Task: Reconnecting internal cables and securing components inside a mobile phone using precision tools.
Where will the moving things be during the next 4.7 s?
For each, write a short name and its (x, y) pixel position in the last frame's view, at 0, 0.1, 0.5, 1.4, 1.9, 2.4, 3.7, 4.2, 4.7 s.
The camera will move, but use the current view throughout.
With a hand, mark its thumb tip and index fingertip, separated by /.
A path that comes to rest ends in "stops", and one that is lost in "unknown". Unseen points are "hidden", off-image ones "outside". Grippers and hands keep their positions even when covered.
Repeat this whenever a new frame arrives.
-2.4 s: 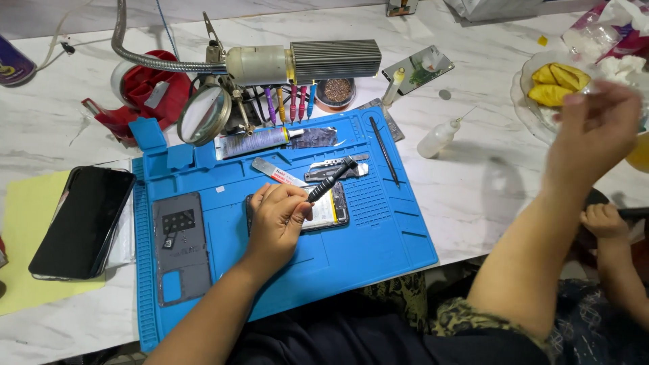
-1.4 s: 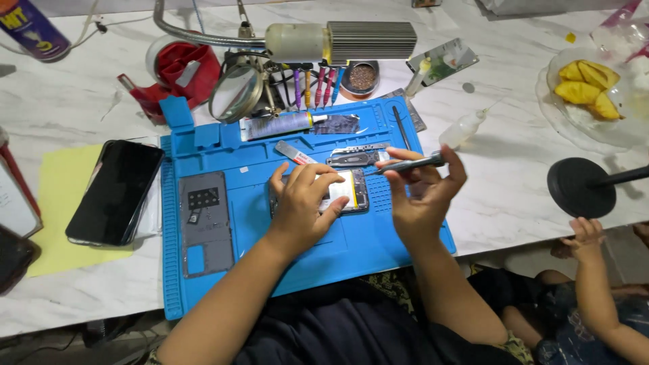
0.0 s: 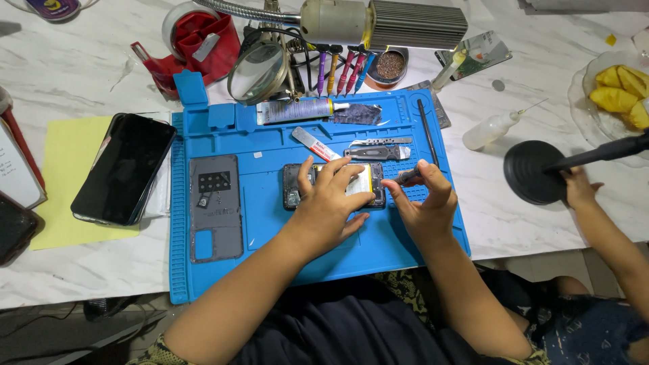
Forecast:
black precision screwdriver: (408, 177) (404, 174) (402, 169) (403, 166) (402, 166) (405, 168) (401, 163) (398, 162) (402, 153)
right hand: (390, 184)/(425, 164) (388, 180)/(418, 159) (394, 179)/(414, 152) (396, 176)/(416, 146) (392, 180)/(414, 149) (396, 178)/(424, 146) (389, 173)/(417, 145) (385, 171)/(412, 143) (394, 169)/(420, 140)

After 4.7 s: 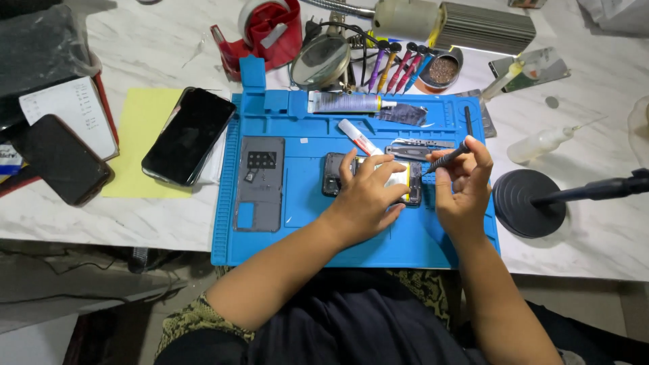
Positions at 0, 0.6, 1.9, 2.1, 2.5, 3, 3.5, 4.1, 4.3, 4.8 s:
black precision screwdriver: (446, 158) (443, 167) (447, 163) (449, 165) (449, 169) (447, 171) outside outside outside outside
black phone stand with round base: (552, 198) (552, 198) (552, 198) (552, 198) (552, 198) (552, 198) (552, 198) (614, 224) (645, 230) outside
right hand: (436, 174)/(467, 147) (437, 173)/(464, 147) (431, 174)/(463, 148) (437, 174)/(469, 148) (435, 178)/(470, 152) (431, 181)/(466, 155) (633, 226)/outside (643, 205)/outside outside (640, 241)/outside

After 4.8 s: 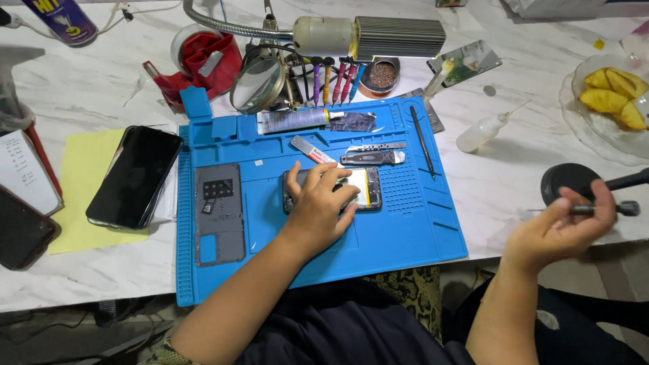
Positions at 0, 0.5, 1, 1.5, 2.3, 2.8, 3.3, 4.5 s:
black precision screwdriver: (588, 210) (421, 189) (403, 191) (403, 193) (394, 193) (394, 194) (393, 196) (391, 200)
right hand: (578, 204)/(598, 191) (395, 197)/(458, 174) (386, 199)/(424, 174) (385, 199)/(423, 175) (386, 200)/(403, 179) (389, 200)/(401, 178) (394, 201)/(405, 177) (386, 205)/(409, 178)

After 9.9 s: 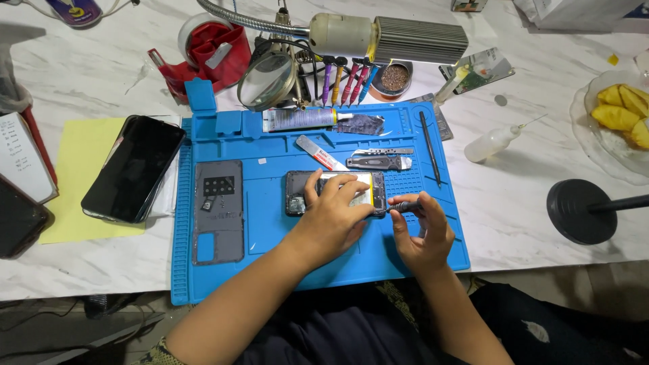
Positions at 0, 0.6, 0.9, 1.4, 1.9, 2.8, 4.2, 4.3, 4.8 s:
black precision screwdriver: (405, 207) (400, 207) (395, 208) stops
right hand: (394, 214)/(426, 189) (390, 214)/(415, 190) (387, 212)/(409, 191) (381, 210)/(398, 191) (386, 214)/(396, 195) (377, 221)/(385, 211) (401, 217)/(406, 195) (398, 214)/(409, 196) (387, 216)/(404, 190)

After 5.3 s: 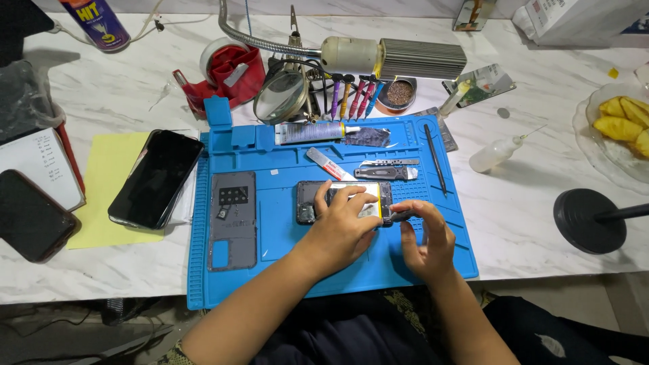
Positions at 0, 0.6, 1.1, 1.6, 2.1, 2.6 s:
black precision screwdriver: (401, 216) (406, 210) (412, 211) (434, 218) (436, 208) (427, 205)
left hand: (370, 232)/(377, 226) (369, 232)/(376, 225) (370, 229)/(376, 222) (365, 218)/(364, 222) (224, 213)/(223, 212) (370, 207)/(370, 198)
right hand: (396, 222)/(410, 201) (400, 218)/(419, 194) (402, 219)/(435, 195) (412, 224)/(460, 204) (419, 212)/(463, 194) (411, 209)/(445, 193)

